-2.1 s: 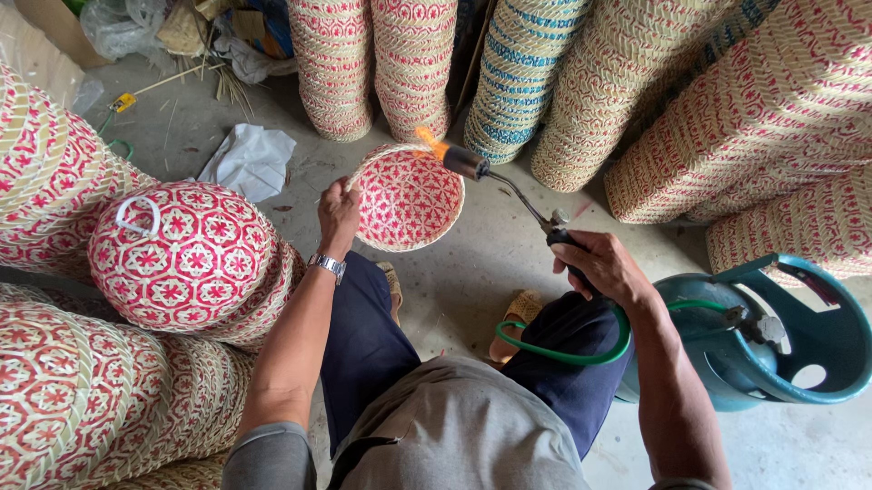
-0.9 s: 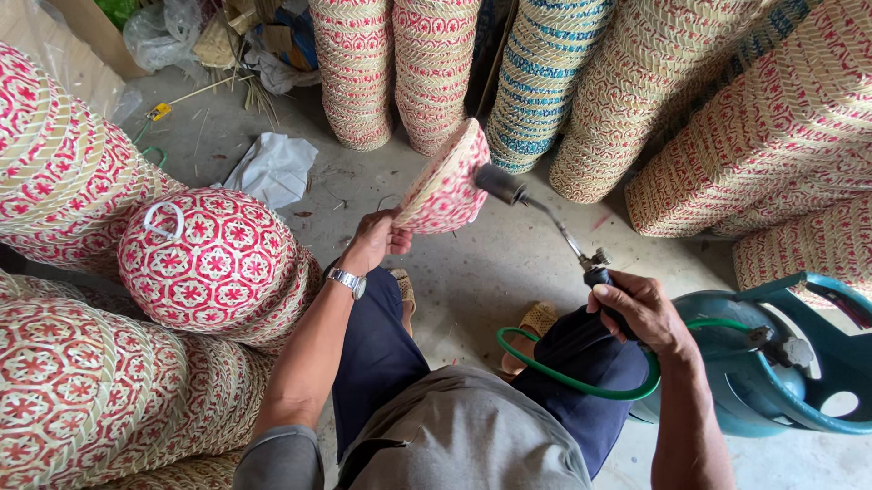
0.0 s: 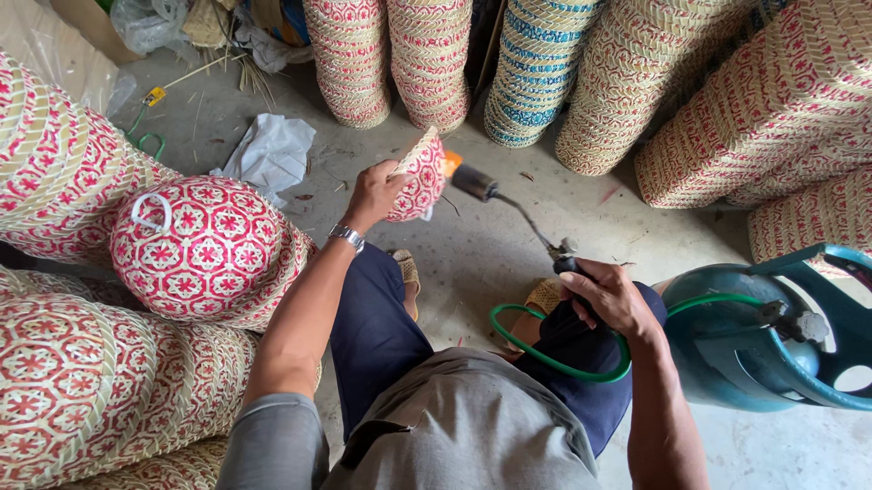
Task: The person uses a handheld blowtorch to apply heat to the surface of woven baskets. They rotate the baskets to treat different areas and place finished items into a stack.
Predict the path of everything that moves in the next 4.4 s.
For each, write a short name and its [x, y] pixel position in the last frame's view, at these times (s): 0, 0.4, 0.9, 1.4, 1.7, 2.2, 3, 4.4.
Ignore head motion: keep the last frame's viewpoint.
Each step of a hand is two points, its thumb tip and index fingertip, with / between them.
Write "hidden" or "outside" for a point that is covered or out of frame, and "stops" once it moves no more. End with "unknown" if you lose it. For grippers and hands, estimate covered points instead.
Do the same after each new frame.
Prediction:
gas blowtorch with green hose: [542, 237] [554, 228] [547, 227] [543, 242] [527, 242] [514, 255] [523, 222] [553, 200]
red patterned woven dome basket: [416, 177] [409, 173] [402, 165] [392, 152] [403, 163] [395, 155] [416, 168] [256, 142]
left hand: [407, 175]/[402, 172] [353, 166]/[365, 165] [340, 171]/[359, 159] [328, 171]/[348, 154] [350, 179]/[362, 169] [345, 173]/[357, 159] [385, 174]/[394, 188] [207, 228]/[184, 201]
right hand: [567, 274]/[570, 295] [570, 267]/[570, 287] [568, 269]/[568, 290] [568, 279]/[569, 300] [555, 280]/[557, 300] [541, 291]/[547, 310] [555, 258]/[560, 275] [568, 248]/[562, 248]

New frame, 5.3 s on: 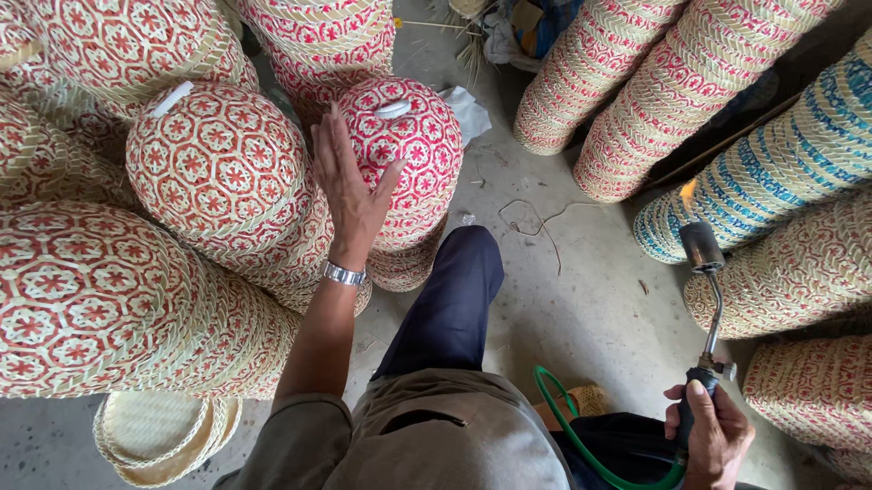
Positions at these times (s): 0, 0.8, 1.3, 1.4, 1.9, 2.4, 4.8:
gas blowtorch with green hose: [714, 329] [729, 374] [798, 371] [818, 375] outside outside outside
red patterned woven dome basket: [395, 143] [373, 163] stops
left hand: [404, 164]/[335, 115] [492, 273]/[486, 231] [528, 360]/[543, 323] [533, 351]/[545, 317] [562, 275]/[570, 237] [611, 163]/[611, 136] [726, 39]/[727, 38]
right hand: [695, 384]/[686, 378] [679, 410]/[675, 409] [722, 410]/[720, 407] [734, 406]/[732, 410] [776, 405]/[788, 404] [806, 382]/[818, 385] [761, 375]/[767, 384]

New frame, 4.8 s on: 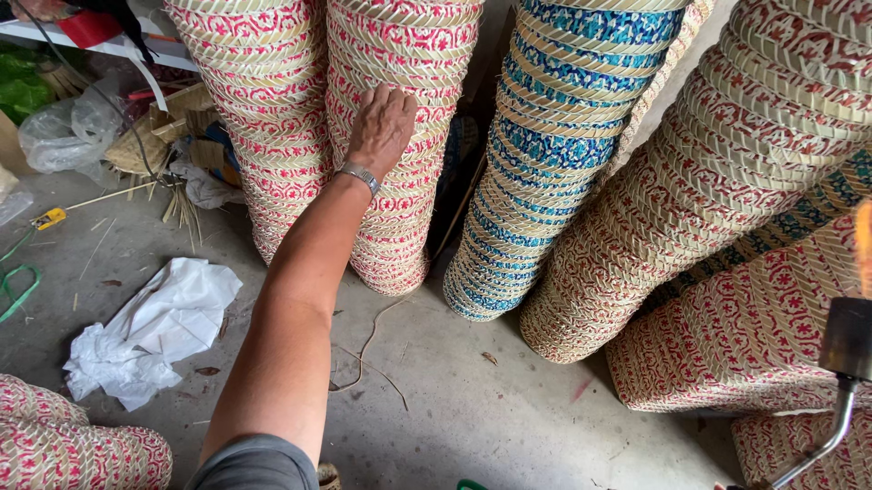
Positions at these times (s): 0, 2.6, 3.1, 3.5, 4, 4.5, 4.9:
gas blowtorch with green hose: [815, 456] hidden hidden hidden outside outside outside
tall stack of red patterned baskets: [399, 122] hidden hidden [417, 109] [447, 115] [438, 124] [434, 123]

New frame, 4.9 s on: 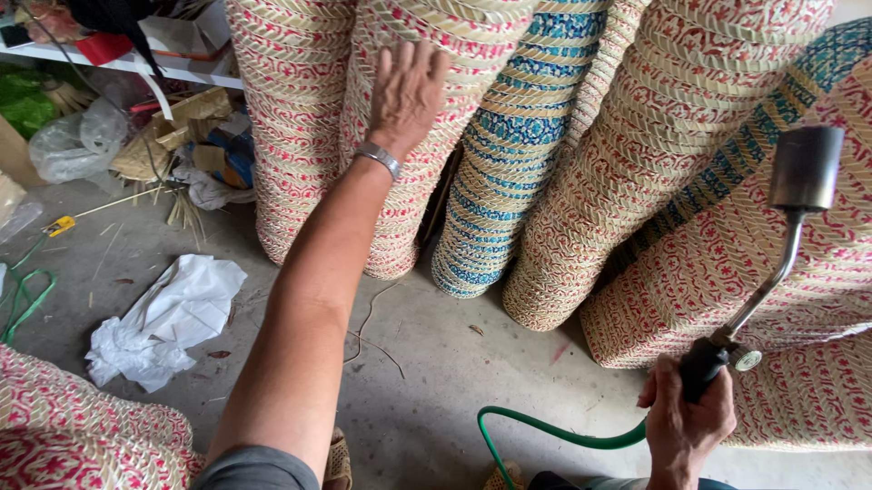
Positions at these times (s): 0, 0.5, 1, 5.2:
gas blowtorch with green hose: [759, 294] [703, 320] [685, 314] hidden
left hand: [438, 71]/[434, 59] [427, 69]/[423, 46] [433, 58]/[440, 39] [258, 45]/outside
right hand: [665, 358]/[677, 359] [628, 378]/[636, 383] [618, 368]/[624, 374] unknown

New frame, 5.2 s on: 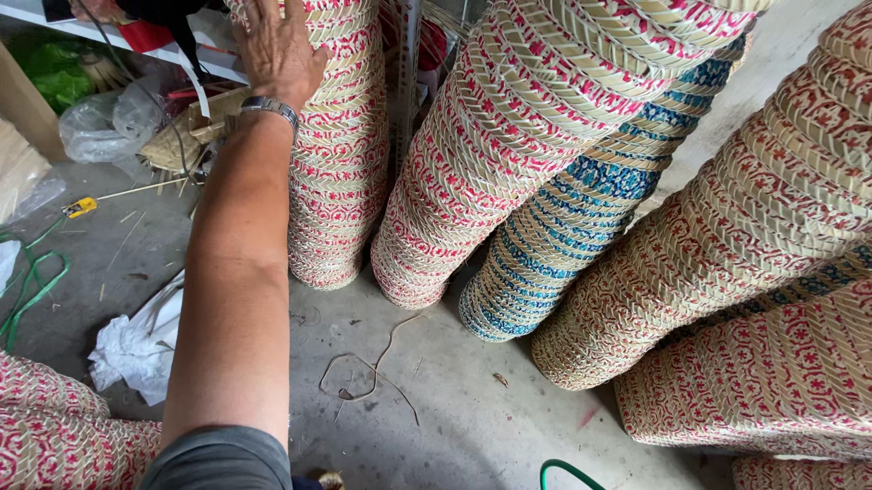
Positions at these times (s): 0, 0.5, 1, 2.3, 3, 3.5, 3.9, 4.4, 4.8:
gas blowtorch with green hose: hidden hidden outside outside outside outside outside [616, 487] [513, 474]
tall stack of red patterned baskets: [497, 129] [497, 129] [503, 136] [415, 323] stops
short stack of nested red baskets: hidden hidden hidden [695, 150] [490, 405] [491, 392] stops
small bunch of nested red baskets: hidden hidden hidden hidden hidden [388, 469] [397, 425] [392, 444] outside
left hand: [326, 54]/outside [415, 26]/outside outside [652, 291]/[583, 96] [419, 471]/[386, 432] [413, 459]/[402, 453] [404, 441]/[364, 425] [404, 426]/[401, 420] outside

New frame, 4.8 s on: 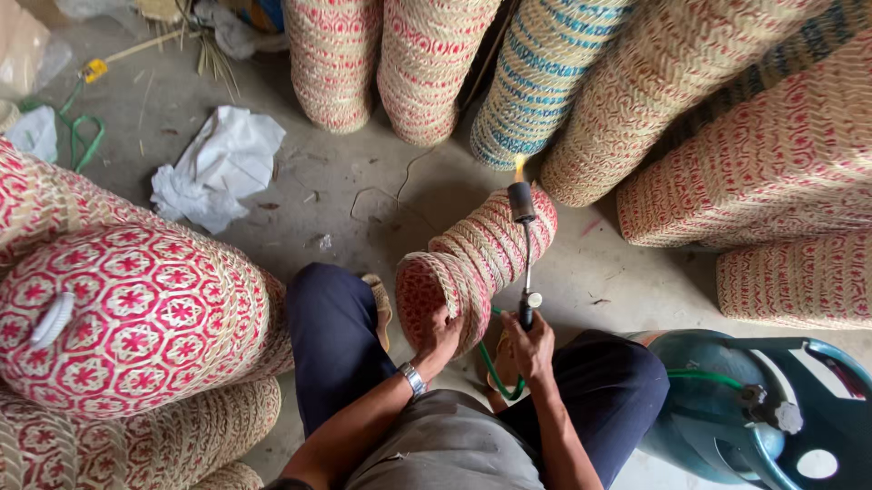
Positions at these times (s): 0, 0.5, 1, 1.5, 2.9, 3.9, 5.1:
gas blowtorch with green hose: [527, 269] [539, 265] [524, 257] [573, 274] [567, 284] [578, 270] [559, 286]
small bunch of nested red baskets: [441, 302] [474, 316] [479, 326] [498, 363] hidden hidden hidden
red patterned woven dome basket: hidden hidden hidden [476, 283] [381, 167] [389, 194] [377, 178]
left hand: [462, 315]/[461, 311] [481, 310]/[497, 310] [478, 303]/[490, 300] [463, 293]/[469, 290] [275, 159]/[305, 145] [310, 150]/[316, 177] [287, 190]/[319, 168]
right hand: [506, 316]/[512, 322] [499, 315]/[530, 316] [498, 312]/[530, 311] [549, 308]/[561, 319] [585, 331]/[588, 352] [599, 320]/[608, 339] [581, 334]/[592, 355]

